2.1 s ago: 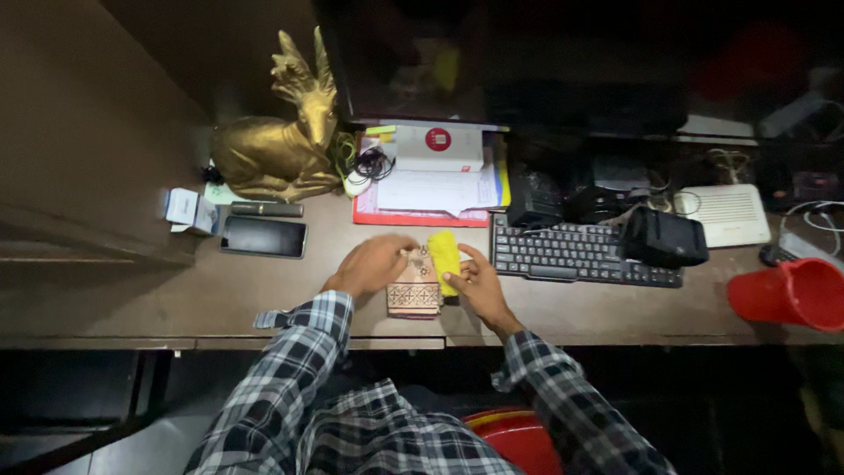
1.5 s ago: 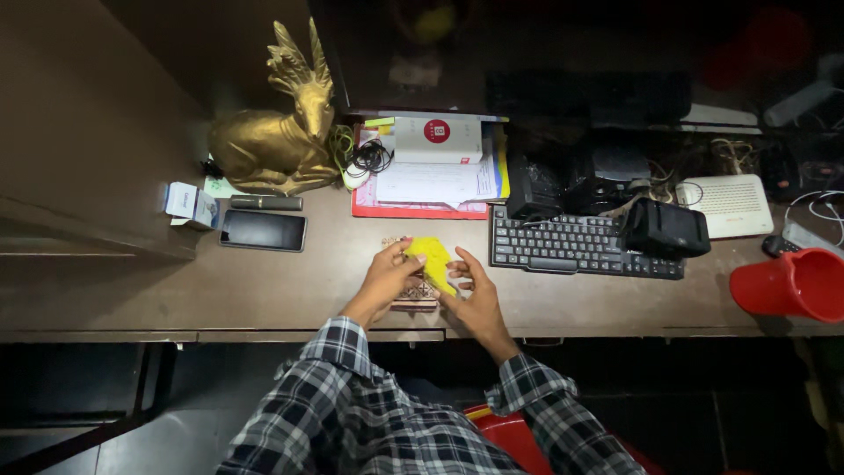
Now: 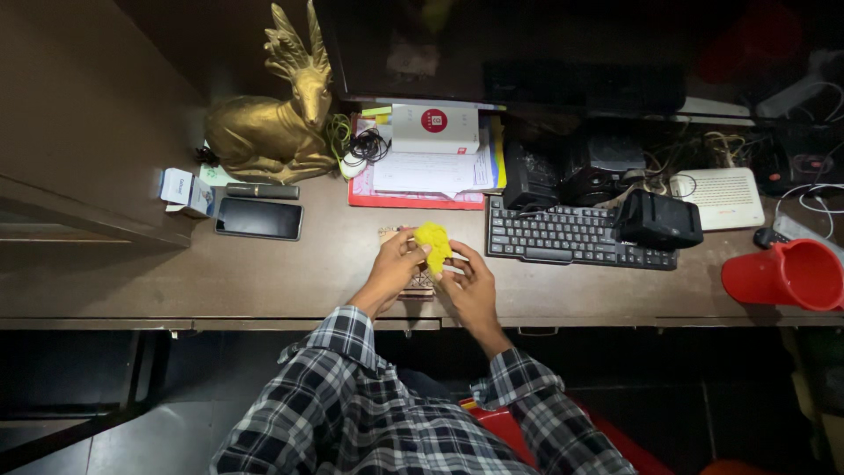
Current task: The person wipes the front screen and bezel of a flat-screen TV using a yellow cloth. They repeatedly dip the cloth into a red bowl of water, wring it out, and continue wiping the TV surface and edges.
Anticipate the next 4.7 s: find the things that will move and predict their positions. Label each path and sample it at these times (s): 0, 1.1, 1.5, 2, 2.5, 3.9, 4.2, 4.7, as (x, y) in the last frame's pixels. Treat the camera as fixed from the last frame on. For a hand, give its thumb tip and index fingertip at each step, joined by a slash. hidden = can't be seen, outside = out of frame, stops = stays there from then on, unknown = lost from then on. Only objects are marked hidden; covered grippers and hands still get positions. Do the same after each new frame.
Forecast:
yellow cloth: (434, 245) (452, 216) (431, 120) outside outside hidden outside outside
left hand: (427, 248)/(428, 234) (435, 215)/(437, 206) (419, 111)/(414, 112) outside outside unknown
right hand: (440, 275)/(449, 243) (431, 239)/(469, 191) (408, 138)/(446, 79) outside unknown

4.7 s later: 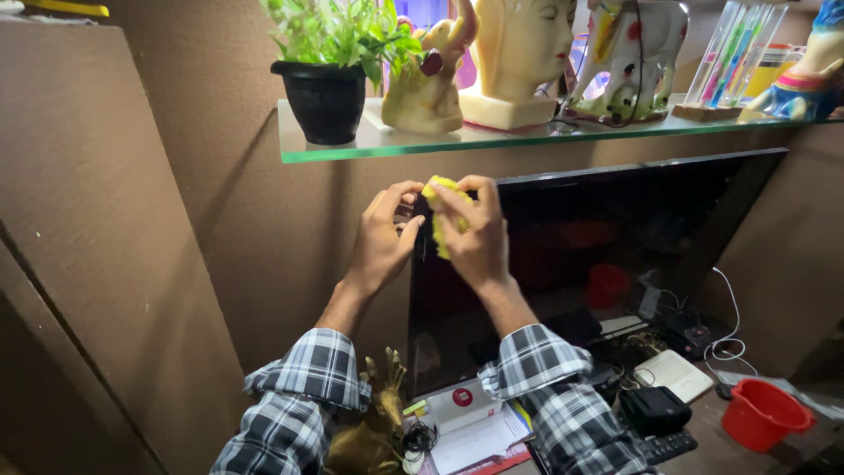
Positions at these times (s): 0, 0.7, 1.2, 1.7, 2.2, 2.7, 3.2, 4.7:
yellow cloth: (446, 212) (437, 219) (445, 220) (475, 213) (414, 210) (426, 223) (424, 208) (514, 202)
left hand: (422, 217)/(420, 186) (421, 220)/(417, 204) (421, 226)/(417, 211) (418, 233)/(411, 213) (420, 235)/(409, 211) (420, 238)/(409, 213) (411, 228)/(412, 189) (466, 208)/(467, 183)
right hand: (439, 209)/(438, 188) (435, 213)/(433, 190) (439, 194)/(441, 180) (467, 185)/(470, 174) (408, 198)/(402, 181) (421, 212)/(415, 189) (416, 220)/(412, 198) (506, 190)/(508, 175)

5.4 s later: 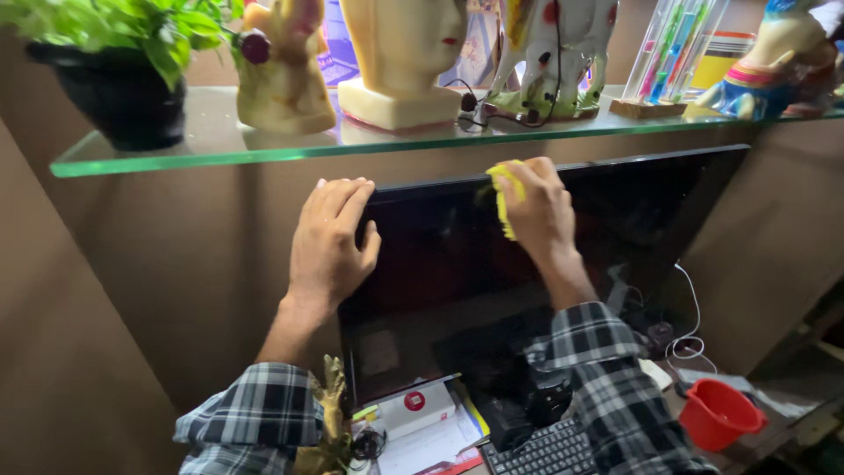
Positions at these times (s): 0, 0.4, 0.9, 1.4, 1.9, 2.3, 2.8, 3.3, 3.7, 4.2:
yellow cloth: (506, 198) (603, 167) (559, 176) (465, 187) (330, 228) (396, 185) (471, 195) (505, 174) (584, 178) (553, 192)
left hand: (371, 226)/(370, 186) (375, 219)/(374, 186) (379, 217)/(378, 182) (358, 217)/(342, 170) (333, 234)/(330, 217) (342, 226)/(342, 194) (435, 222)/(431, 174) (440, 209)/(438, 172) (434, 215)/(437, 179) (366, 227)/(335, 171)
right hand: (498, 177)/(500, 166) (599, 164)/(601, 152) (553, 169)/(554, 156) (457, 178)/(458, 162) (315, 206)/(317, 179) (391, 186)/(382, 163) (472, 185)/(466, 154) (511, 192)/(509, 163) (580, 191)/(584, 167) (545, 184)/(559, 158)

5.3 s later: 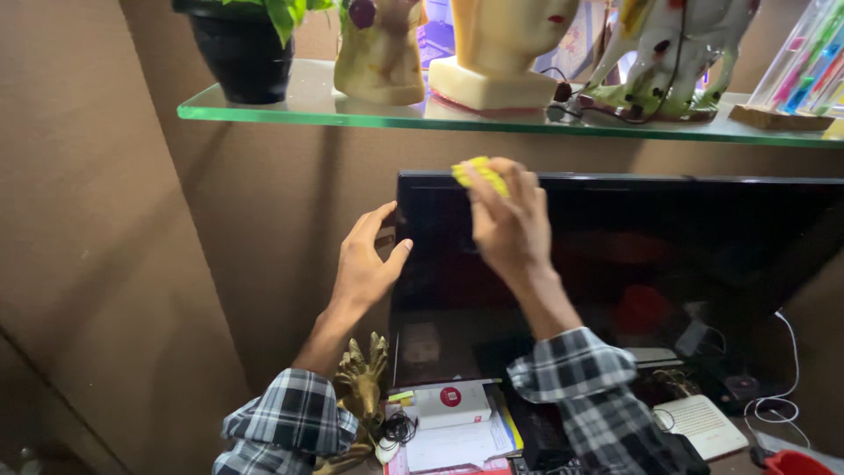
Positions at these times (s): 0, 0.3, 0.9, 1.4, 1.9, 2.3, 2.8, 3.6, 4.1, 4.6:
yellow cloth: (480, 177) (597, 183) (572, 177) (688, 190) (801, 206) (671, 176) (749, 174) (779, 177) (782, 184) (838, 194)
left hand: (407, 242)/(393, 202) (407, 243)/(397, 201) (526, 233)/(537, 186) (618, 224)/(631, 176) (626, 218)/(634, 183) (620, 213)/(630, 178) (614, 208)/(626, 171) (695, 218)/(709, 169) (687, 210)/(709, 171) (685, 217)/(703, 170)
right hand: (475, 196)/(466, 165) (591, 190)/(592, 167) (570, 191)/(564, 165) (675, 194)/(685, 171) (811, 195)/(807, 170) (666, 195)/(664, 168) (754, 188)/(750, 160) (769, 185)/(786, 151) (774, 195)/(779, 175) (828, 197)/(842, 177)

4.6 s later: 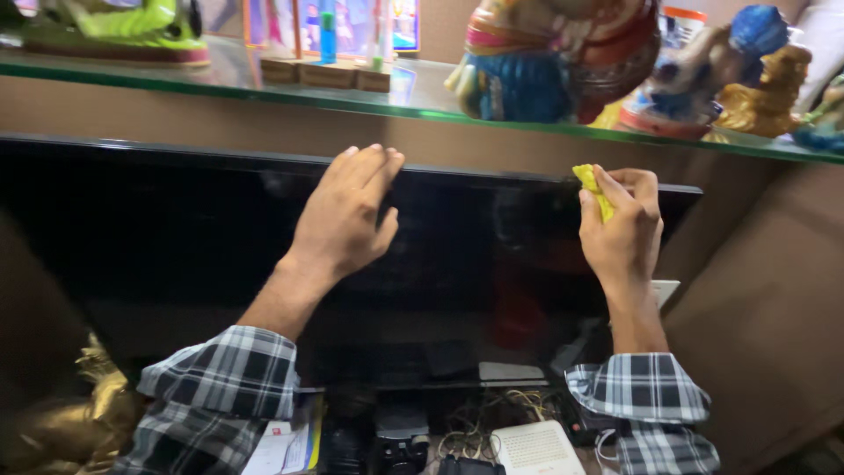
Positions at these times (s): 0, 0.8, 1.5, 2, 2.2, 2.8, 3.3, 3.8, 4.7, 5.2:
yellow cloth: (593, 189) (311, 193) outside (41, 232) (108, 230) (392, 176) (530, 169) (694, 202) (624, 172) (733, 194)
left hand: (394, 212)/(398, 155) (189, 222)/(171, 156) outside (3, 239)/outside (108, 235)/(89, 179) (365, 233)/(355, 151) (421, 210)/(420, 150) (449, 208)/(450, 148) (534, 216)/(548, 159) (534, 219)/(549, 162)
right hand: (584, 192)/(596, 168) (295, 178)/(311, 147) outside (75, 208)/(75, 177) (115, 239)/(110, 196) (397, 200)/(372, 160) (548, 203)/(529, 169) (702, 205)/(720, 162) (633, 186)/(633, 156) (740, 189)/(742, 164)

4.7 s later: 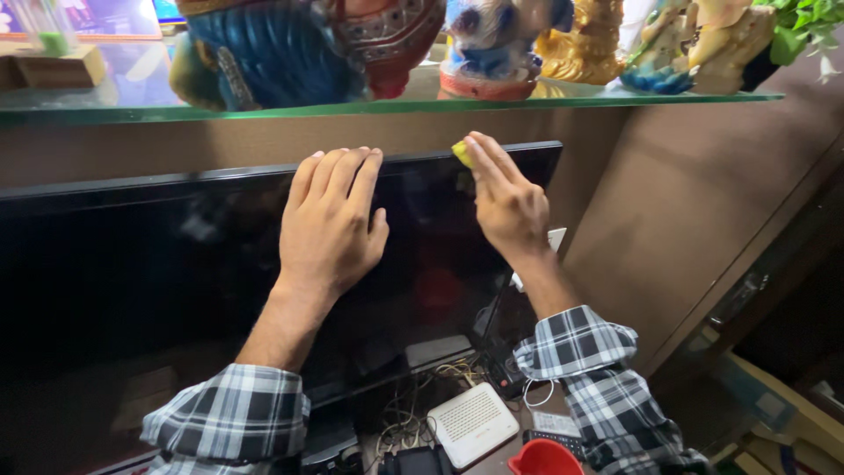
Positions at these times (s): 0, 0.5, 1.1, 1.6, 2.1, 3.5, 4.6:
yellow cloth: (464, 153) (575, 160) (538, 173) (493, 183) (426, 186) outside outside
left hand: (380, 213)/(376, 151) (381, 215)/(379, 154) (387, 217)/(379, 153) (381, 217)/(372, 154) (372, 224)/(360, 153) outside outside
right hand: (477, 166)/(469, 137) (579, 154)/(578, 131) (535, 169)/(556, 132) (484, 185)/(504, 141) (414, 200)/(430, 151) outside outside

